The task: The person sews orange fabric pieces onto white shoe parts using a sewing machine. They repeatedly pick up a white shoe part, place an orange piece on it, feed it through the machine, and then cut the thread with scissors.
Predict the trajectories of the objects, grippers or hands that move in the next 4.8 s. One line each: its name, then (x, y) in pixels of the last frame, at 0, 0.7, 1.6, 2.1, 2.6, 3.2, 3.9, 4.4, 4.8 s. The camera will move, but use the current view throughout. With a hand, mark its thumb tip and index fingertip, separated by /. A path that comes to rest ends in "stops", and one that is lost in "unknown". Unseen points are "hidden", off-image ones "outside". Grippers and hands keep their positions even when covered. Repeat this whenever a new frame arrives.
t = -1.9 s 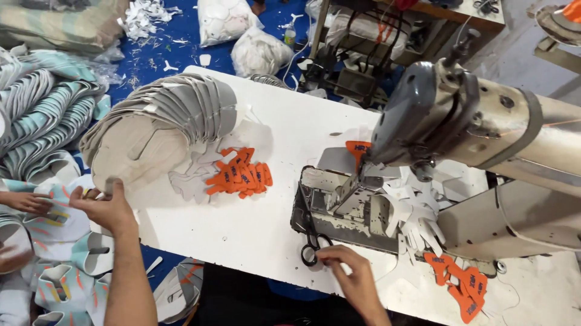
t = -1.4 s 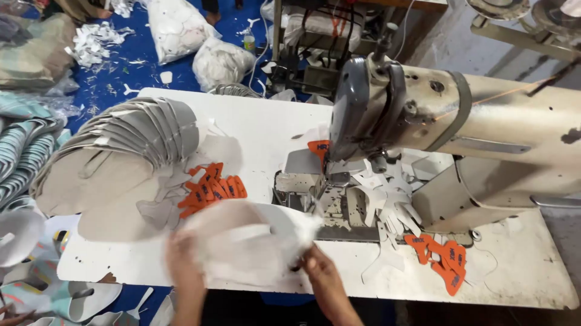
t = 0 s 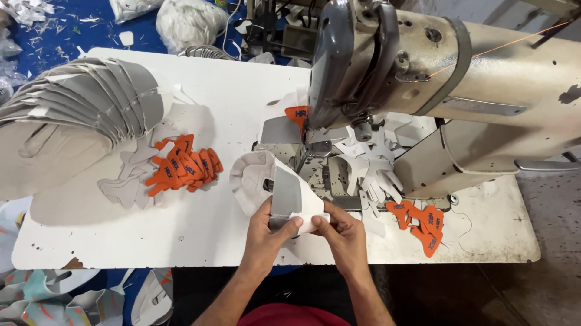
grey and white shoe upper: (275, 190) (273, 192) (277, 198) (273, 187) (272, 185) (271, 185) (276, 213) (323, 226) (311, 172)
orange HRX patch: hidden hidden (166, 187) (290, 212) (292, 210) (293, 212) (279, 239) (322, 239) (310, 173)
left hand: (300, 219)/(295, 199) (295, 214)/(290, 202) (175, 185)/(169, 177) (286, 214)/(281, 203) (288, 212)/(283, 202) (290, 215)/(283, 205) (278, 240)/(280, 223) (318, 247)/(314, 217) (305, 179)/(294, 151)
right hand: (315, 219)/(315, 203) (322, 220)/(309, 210) (312, 214)/(314, 206) (308, 211)/(311, 201) (307, 211)/(309, 199) (305, 213)/(308, 201) (323, 233)/(319, 208) (359, 253)/(323, 222) (347, 188)/(313, 160)

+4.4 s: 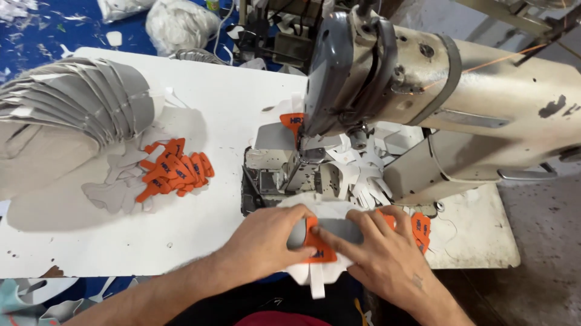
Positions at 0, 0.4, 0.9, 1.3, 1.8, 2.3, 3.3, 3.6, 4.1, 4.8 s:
grey and white shoe upper with orange patch: (280, 134) (280, 134) (280, 134) (280, 134) (280, 134) (280, 134) (280, 134) (280, 134) (280, 134) (265, 124)
grey and white shoe upper: (318, 234) (305, 179) (305, 175) (305, 172) (308, 169) (306, 168) (293, 164) (292, 164) (287, 162) (294, 177)
orange HRX patch: (317, 246) (304, 181) (303, 175) (302, 174) (303, 168) (300, 159) (292, 146) (290, 146) (287, 150) (289, 162)
left hand: (312, 255)/(308, 224) (299, 187)/(288, 159) (299, 178)/(285, 152) (297, 177)/(286, 150) (298, 171)/(292, 140) (295, 152)/(311, 118) (292, 140)/(314, 115) (284, 147)/(288, 123) (283, 153)/(279, 128) (288, 171)/(273, 148)
right hand: (352, 260)/(317, 229) (340, 196)/(308, 168) (339, 187)/(308, 166) (335, 196)/(318, 175) (337, 193)/(320, 175) (327, 197)/(315, 173) (320, 184)/(311, 161) (332, 174)/(324, 161) (333, 177)/(320, 161) (335, 155)/(334, 143)

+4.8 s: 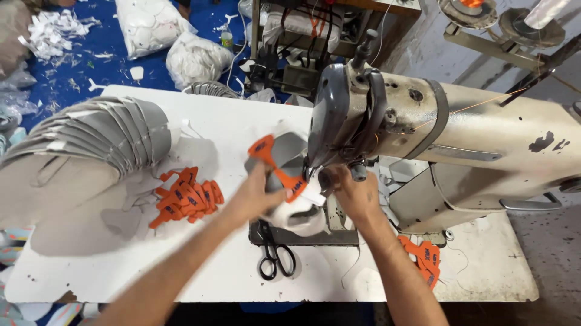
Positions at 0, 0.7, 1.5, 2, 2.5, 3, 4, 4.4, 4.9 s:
black scissors: (270, 246) (270, 246) (276, 263) (270, 248) (261, 246) (269, 240) (290, 261) stops
grey and white shoe upper with orange patch: (271, 150) (264, 167) (264, 167) (258, 172) (253, 176) (250, 173) hidden hidden hidden
grey and white shoe upper: (298, 199) (307, 191) (300, 196) (300, 196) (300, 196) (300, 196) (297, 198) (298, 192) (299, 192)
orange HRX patch: (293, 186) (300, 179) (299, 182) (299, 182) (299, 182) (299, 182) (297, 178) (293, 167) (293, 170)
left hand: (292, 193)/(278, 172) (302, 188)/(286, 180) (281, 208)/(267, 195) (252, 196)/(242, 191) (251, 201)/(242, 195) (242, 197)/(233, 193) (301, 185)/(299, 181) (301, 175)/(295, 174) (281, 181)/(283, 181)
right hand: (337, 178)/(336, 167) (324, 160)/(324, 147) (280, 275)/(284, 255) (271, 259)/(284, 248) (259, 241)/(271, 232) (263, 242)/(275, 235) (313, 224)/(310, 203) (324, 213)/(315, 190) (325, 202)/(318, 185)

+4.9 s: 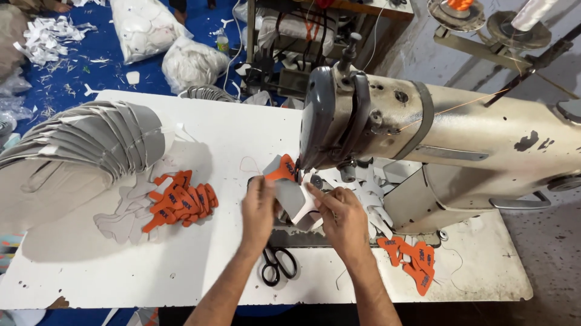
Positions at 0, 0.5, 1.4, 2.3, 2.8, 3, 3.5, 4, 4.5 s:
grey and white shoe upper: (290, 192) (288, 204) (297, 188) (297, 177) (279, 169) (271, 168) stops
orange HRX patch: (284, 170) (283, 198) (295, 188) (294, 174) (284, 163) (283, 157) stops
grey and white shoe upper: hidden hidden (41, 193) (41, 193) (41, 193) (41, 193) (41, 193) (34, 239) (263, 242)
left hand: (272, 181)/(275, 181) (274, 214)/(270, 206) (300, 223)/(297, 201) (279, 195)/(284, 182) (276, 186)/(280, 174) (266, 190)/(266, 170) (48, 241)/outside outside (252, 254)/(247, 236)
right hand: (316, 201)/(309, 184) (308, 217)/(308, 189) (327, 180)/(314, 174) (332, 193)/(324, 181) (442, 228)/(468, 205) (457, 217)/(483, 200) (347, 265)/(338, 258) (294, 278)/(279, 271) (292, 261)/(303, 239)

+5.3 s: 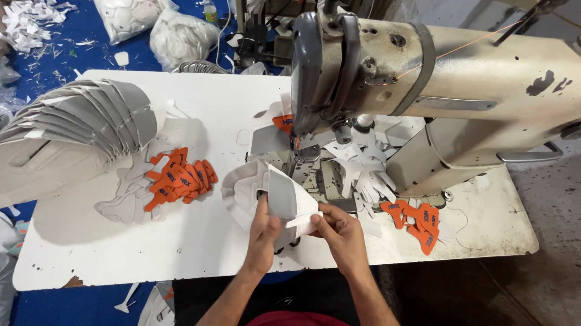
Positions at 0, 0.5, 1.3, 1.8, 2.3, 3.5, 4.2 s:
orange HRX patch: hidden hidden hidden hidden (170, 174) (285, 218) (284, 219)
left hand: (274, 212)/(282, 189) (293, 222)/(284, 194) (292, 216)/(283, 199) (182, 178)/(160, 163) (181, 182)/(165, 172) (285, 220)/(280, 213) (284, 221)/(271, 209)
right hand: (314, 217)/(310, 207) (311, 221)/(306, 210) (309, 221)/(311, 215) (312, 218)/(315, 211) (308, 216)/(311, 210) (300, 218)/(302, 211) (294, 221)/(298, 210)

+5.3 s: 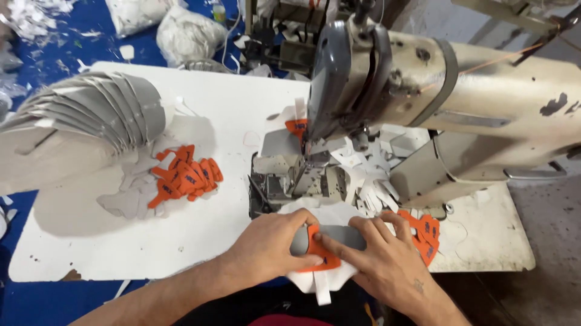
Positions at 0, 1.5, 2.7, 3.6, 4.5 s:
grey and white shoe upper: (320, 241) (313, 214) (320, 236) (322, 237) (307, 177)
orange HRX patch: (320, 254) (313, 216) (319, 245) (318, 246) (308, 182)
left hand: (318, 264)/(311, 229) (316, 224)/(305, 188) (315, 249)/(312, 218) (314, 252)/(310, 221) (305, 188)/(294, 161)
right hand: (358, 270)/(316, 235) (346, 239)/(320, 204) (334, 258)/(340, 229) (349, 272)/(326, 232) (348, 198)/(316, 174)

